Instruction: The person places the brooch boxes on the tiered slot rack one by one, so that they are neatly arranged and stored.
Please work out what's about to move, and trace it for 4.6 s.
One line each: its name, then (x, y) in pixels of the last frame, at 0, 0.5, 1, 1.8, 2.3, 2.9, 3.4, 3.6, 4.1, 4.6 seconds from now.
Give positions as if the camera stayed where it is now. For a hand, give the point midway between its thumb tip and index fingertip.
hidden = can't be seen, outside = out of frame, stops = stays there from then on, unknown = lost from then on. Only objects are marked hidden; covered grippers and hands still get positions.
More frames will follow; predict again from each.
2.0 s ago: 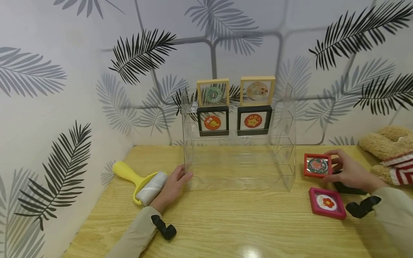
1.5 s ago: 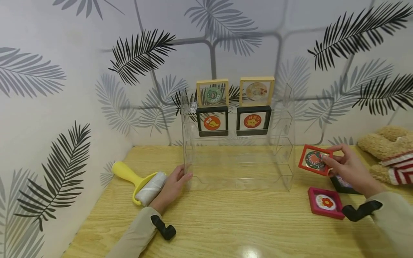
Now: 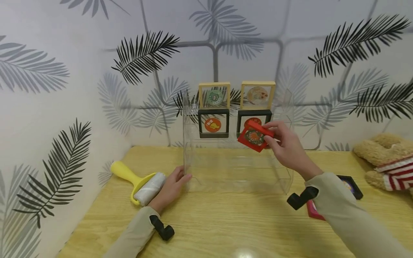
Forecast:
red brooch box: (256, 136) (222, 146) (213, 154) stops
pink brooch box with flower badge: (315, 209) (315, 209) (315, 209) (315, 209) (315, 209) (315, 209) (315, 209) (315, 209) (324, 206) (321, 205)
right hand: (260, 132) (226, 141) (216, 146) (229, 147) (260, 170) (299, 186) (314, 199) (316, 202) (318, 202) (313, 201)

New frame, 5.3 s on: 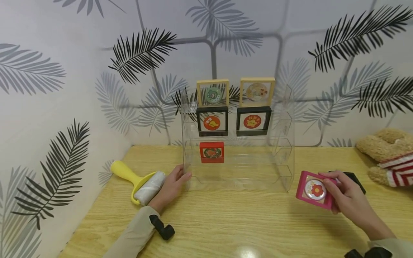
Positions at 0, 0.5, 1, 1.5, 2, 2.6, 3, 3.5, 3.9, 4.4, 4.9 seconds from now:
pink brooch box with flower badge: (316, 190) (287, 163) (260, 144) (250, 145) (250, 149) stops
black brooch box with purple badge: (352, 181) (352, 181) (352, 181) (352, 181) (352, 181) (352, 181) (352, 181) (352, 181) (352, 181) (345, 184) (344, 174)
right hand: (313, 175) (289, 151) (262, 136) (252, 141) (253, 144) (277, 136) (304, 142) (329, 157) (333, 172) (334, 178) (332, 172)

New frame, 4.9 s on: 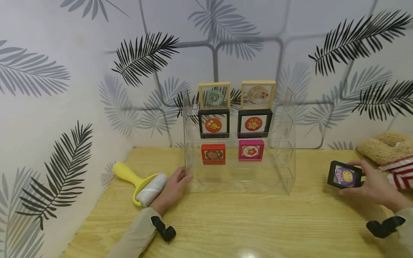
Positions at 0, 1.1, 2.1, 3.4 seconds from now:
black brooch box with purple badge: (345, 176) (321, 170) (257, 167) (216, 180)
right hand: (333, 174) (321, 156) (264, 159) (220, 171)

